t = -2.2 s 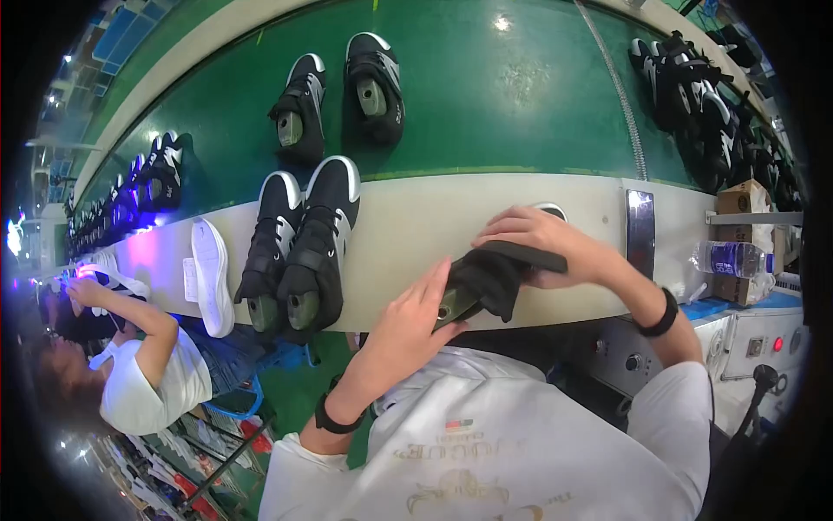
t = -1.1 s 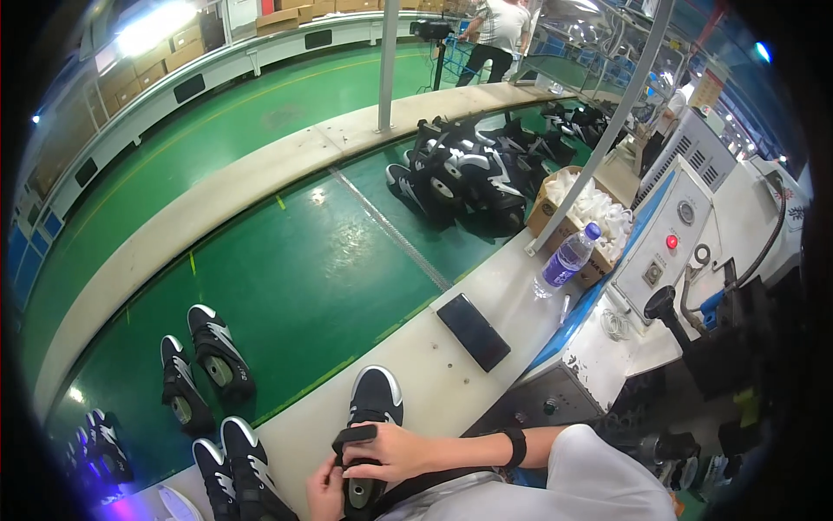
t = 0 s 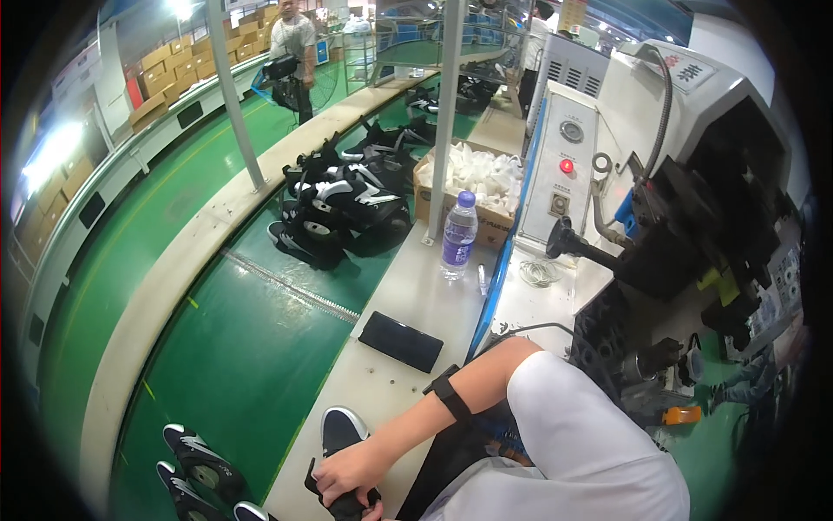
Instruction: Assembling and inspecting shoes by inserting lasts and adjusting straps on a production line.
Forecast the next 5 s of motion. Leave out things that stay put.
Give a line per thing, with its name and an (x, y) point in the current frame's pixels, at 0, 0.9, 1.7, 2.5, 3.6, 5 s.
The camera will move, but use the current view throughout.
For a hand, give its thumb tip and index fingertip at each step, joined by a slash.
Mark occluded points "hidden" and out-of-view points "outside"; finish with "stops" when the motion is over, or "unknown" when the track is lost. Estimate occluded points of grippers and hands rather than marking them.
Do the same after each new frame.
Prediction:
black and silver strapped shoe: (345, 462) (335, 458) (344, 461) (330, 489) (224, 439) (224, 439)
black and silver strapped shoe: (252, 513) (252, 513) (252, 513) (317, 518) (216, 450) (216, 450)
black and silver strapped shoe: hidden hidden hidden hidden (292, 258) (330, 487)
left hand: outside (310, 489)/(283, 488) (310, 471)/(312, 470) outside (382, 508)/(343, 505) (379, 493)/(324, 490)
right hand: (374, 503)/(333, 503) (283, 478)/(272, 464) (368, 499)/(344, 497) outside/(344, 492) (292, 271)/(307, 255) (344, 507)/(349, 504)

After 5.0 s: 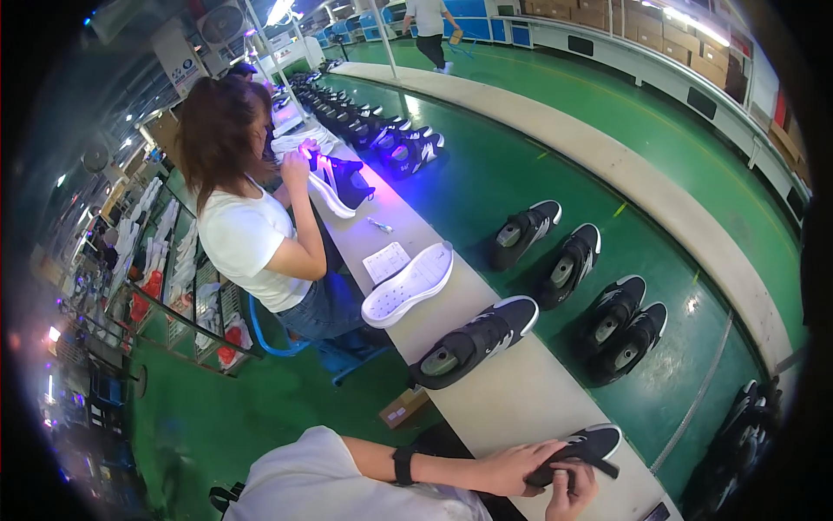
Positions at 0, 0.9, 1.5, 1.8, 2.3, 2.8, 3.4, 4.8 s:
black and silver strapped shoe: (475, 341) (475, 341) (475, 341) (475, 341) (475, 341) (475, 341) (479, 343) (613, 327)
black and silver strapped shoe: (573, 456) (583, 472) (564, 468) (580, 463) (572, 450) (575, 458) (577, 475) (635, 353)
left hand: (539, 490)/(565, 441) (558, 465)/(560, 459) (522, 504)/(530, 506) (556, 480)/(575, 462) (570, 432)/(574, 412) (578, 424)/(573, 422) (450, 381)/(465, 333) (501, 460)/(519, 458)
right hand: (555, 469)/(551, 469) (562, 497)/(582, 459) (564, 497)/(577, 460) (563, 479)/(577, 446) (602, 438)/(597, 431) (541, 472)/(551, 465) (537, 500)/(591, 492) (709, 449)/(721, 453)

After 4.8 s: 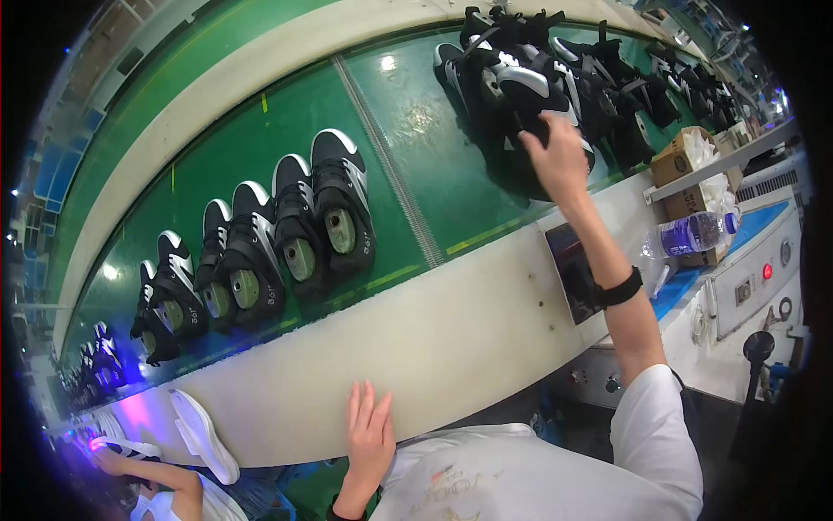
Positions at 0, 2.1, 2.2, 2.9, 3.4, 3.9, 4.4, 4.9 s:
black and silver strapped shoe: (476, 89) (441, 133) (441, 144) (407, 370) (417, 364) (395, 382) (389, 383) (389, 367)
black and silver strapped shoe: (540, 124) (522, 137) stops
left hand: (385, 416)/(388, 397) (429, 396)/(425, 367) (427, 396)/(423, 367) (429, 431)/(381, 376) (394, 423)/(371, 391) (415, 448)/(421, 446) (400, 437)/(395, 429) (391, 382)/(362, 363)
right hand: (521, 136)/(541, 118) (460, 132)/(470, 134) (461, 141)/(466, 147) (410, 420)/(396, 388) (402, 431)/(394, 399) (432, 398)/(387, 372) (427, 379)/(390, 361) (388, 326)/(377, 310)

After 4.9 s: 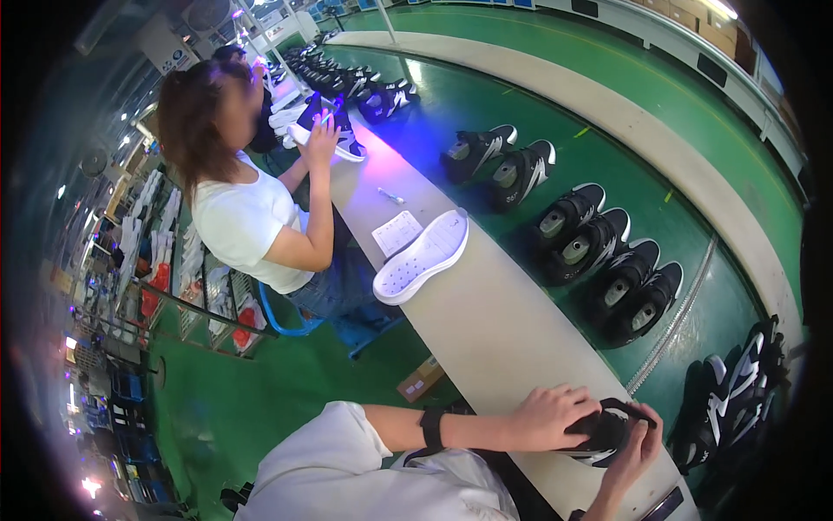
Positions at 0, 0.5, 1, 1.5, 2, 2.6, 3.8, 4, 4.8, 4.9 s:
black and silver strapped shoe: (601, 432) (593, 409) (522, 337) (557, 351) stops
black and silver strapped shoe: (705, 432) (705, 432) (684, 398) (699, 394) (555, 431) (573, 443) (524, 355) (528, 357) (542, 364) (542, 364)
black and silver strapped shoe: hidden hidden hidden hidden hidden hidden (715, 353) (710, 342) (596, 445) (585, 446)
left hand: (581, 437)/(594, 410) (572, 381)/(568, 375) (479, 343)/(483, 321) (559, 428)/(588, 392) (531, 468)/(550, 419) (536, 479)/(563, 426) (477, 385)/(477, 350) (483, 388)/(481, 351) (546, 486)/(569, 430) (536, 489)/(564, 428)
right hand: (638, 421)/(640, 407) (561, 411)/(570, 394) (694, 388)/(725, 377) (736, 403)/(743, 399) (604, 455)/(621, 444) (571, 461)/(586, 457) (712, 369)/(717, 382) (706, 350)/(720, 360) (562, 495)/(584, 484) (567, 488)/(597, 474)

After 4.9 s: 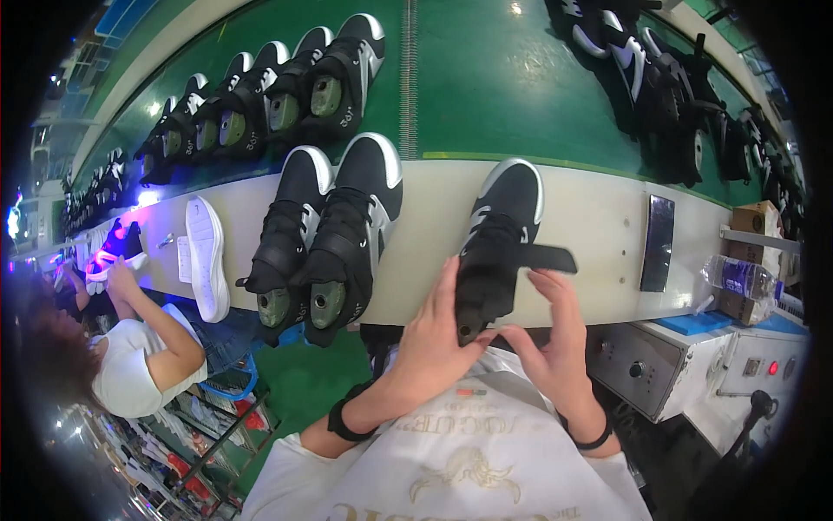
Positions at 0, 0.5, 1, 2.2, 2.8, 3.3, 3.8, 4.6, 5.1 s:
black and silver strapped shoe: (288, 238) (288, 238) (288, 238) (288, 238) (288, 238) (228, 235) (217, 244) (225, 246) (225, 246)
black and silver strapped shoe: (496, 250) (508, 259) (496, 258) (486, 251) (480, 266) (323, 234) stops
left hand: (488, 337)/(447, 259) (490, 330)/(468, 256) (446, 301)/(465, 276) (454, 315)/(447, 303) (286, 306)/(265, 285) (228, 289)/(201, 265) (217, 290)/(186, 272) (400, 355)/(416, 349) (416, 331)/(433, 322)
right hand: (511, 318)/(532, 275) (476, 318)/(471, 314) (494, 316)/(513, 285) (517, 310)/(508, 342) (517, 308)/(527, 245) (360, 267)/(308, 224) (607, 77)/(634, 79) (504, 20)/outside (530, 37)/(530, 7)

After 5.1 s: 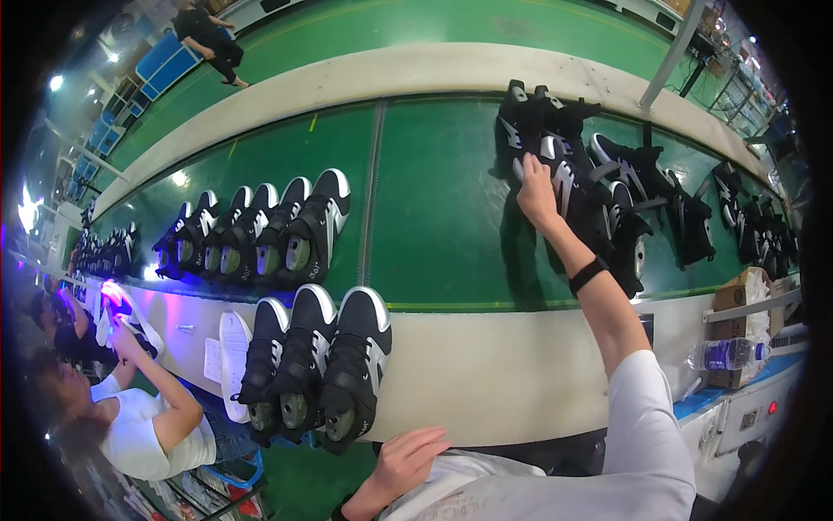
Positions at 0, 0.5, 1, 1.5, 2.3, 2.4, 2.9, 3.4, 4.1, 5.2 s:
black and silver strapped shoe: (519, 130) (514, 139) (452, 198) (503, 401) (501, 417) (511, 413) (502, 412) (503, 409) (497, 410) (467, 431)
left hand: (429, 450)/(444, 443) (460, 423)/(472, 415) (462, 422)/(472, 416) (445, 405)/(445, 379) (491, 373)/(484, 370) (489, 385)/(484, 384) (524, 465)/(533, 439) (502, 471)/(507, 449) (498, 431)/(501, 409) (462, 451)/(459, 427)
right hand: (526, 183)/(526, 152) (510, 122)/(536, 117) (465, 178)/(470, 169) (560, 398)/(538, 382) (555, 421)/(516, 396) (557, 420)/(518, 390) (557, 417)/(516, 388) (543, 431)/(515, 389) (532, 431)/(518, 403) (343, 407)/(333, 364)

